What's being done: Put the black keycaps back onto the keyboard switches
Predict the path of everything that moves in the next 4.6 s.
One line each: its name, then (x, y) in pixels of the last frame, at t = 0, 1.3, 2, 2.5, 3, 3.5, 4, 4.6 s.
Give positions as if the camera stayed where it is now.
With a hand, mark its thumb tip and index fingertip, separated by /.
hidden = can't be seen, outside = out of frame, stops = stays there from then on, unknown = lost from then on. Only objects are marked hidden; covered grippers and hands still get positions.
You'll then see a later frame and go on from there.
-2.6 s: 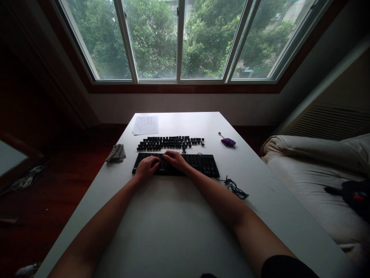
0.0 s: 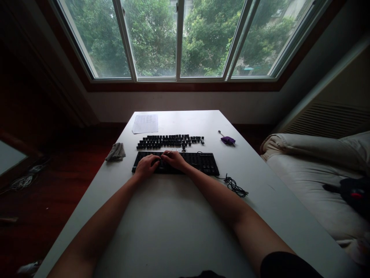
left hand: (159, 162)/(161, 159) (158, 160)/(158, 155) (157, 159)/(157, 156) (155, 158)/(157, 155) (158, 161)/(158, 157) (155, 160)/(157, 154) (152, 156)/(156, 154) (152, 155)/(155, 155)

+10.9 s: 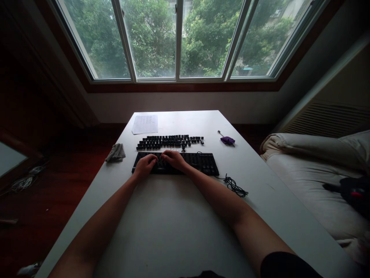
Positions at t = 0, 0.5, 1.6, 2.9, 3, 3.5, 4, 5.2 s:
right hand: (163, 156)/(162, 157) (163, 157)/(162, 157) (163, 157)/(162, 158) (163, 157)/(161, 158) (163, 157)/(161, 158) (163, 157)/(161, 158) (162, 157)/(161, 158) (167, 150)/(166, 153)

